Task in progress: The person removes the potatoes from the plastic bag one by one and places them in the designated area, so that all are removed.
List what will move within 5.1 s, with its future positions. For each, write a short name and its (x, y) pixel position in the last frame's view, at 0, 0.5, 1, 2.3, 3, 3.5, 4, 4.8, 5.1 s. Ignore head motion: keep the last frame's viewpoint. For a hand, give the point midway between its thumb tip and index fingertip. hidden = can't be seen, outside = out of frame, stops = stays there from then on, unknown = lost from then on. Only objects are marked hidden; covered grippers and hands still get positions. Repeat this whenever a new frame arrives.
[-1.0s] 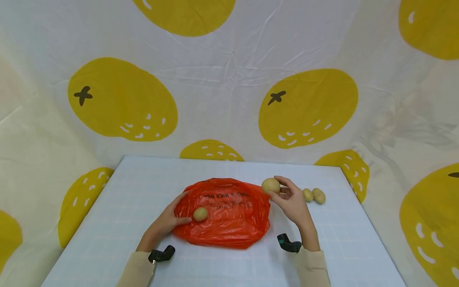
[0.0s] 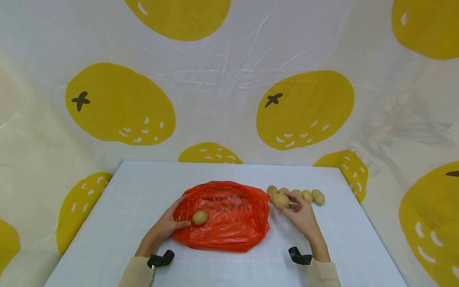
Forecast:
right hand: (282, 201) (282, 203) (281, 207) (276, 209) (275, 207) (277, 207) (280, 201) (264, 182) (243, 182)

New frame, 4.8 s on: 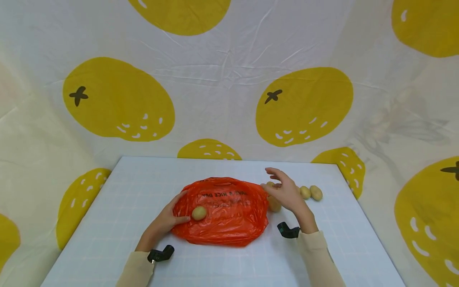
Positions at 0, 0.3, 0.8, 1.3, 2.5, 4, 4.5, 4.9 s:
right hand: (263, 179) (243, 179) (213, 191) (201, 203) (196, 213) (198, 210) stops

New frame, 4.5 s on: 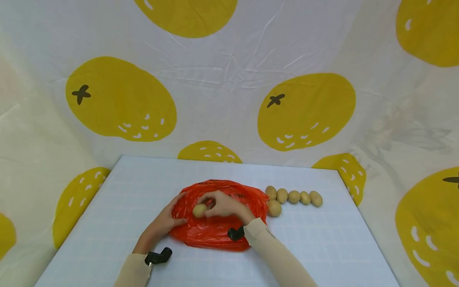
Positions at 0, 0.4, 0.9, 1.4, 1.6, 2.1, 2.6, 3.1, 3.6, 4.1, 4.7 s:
small yellow potato: (200, 210) (200, 210) (201, 208) (206, 200) (208, 198) (219, 193) (231, 189) (238, 188) (245, 187) (255, 188) (266, 191)
right hand: (198, 212) (199, 211) (200, 209) (206, 202) (209, 200) (218, 195) (231, 191) (237, 190) (246, 188) (256, 190) (267, 191)

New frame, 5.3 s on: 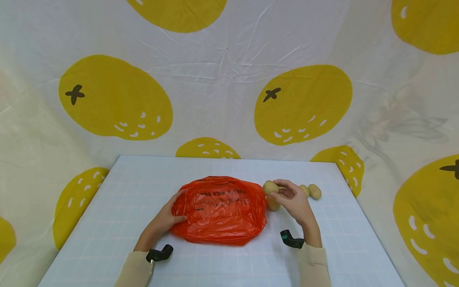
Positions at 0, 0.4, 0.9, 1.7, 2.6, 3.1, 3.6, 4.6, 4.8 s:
small yellow potato: (271, 189) (273, 191) (277, 192) (283, 196) (286, 201) stops
right hand: (272, 190) (274, 191) (277, 192) (285, 198) (288, 203) stops

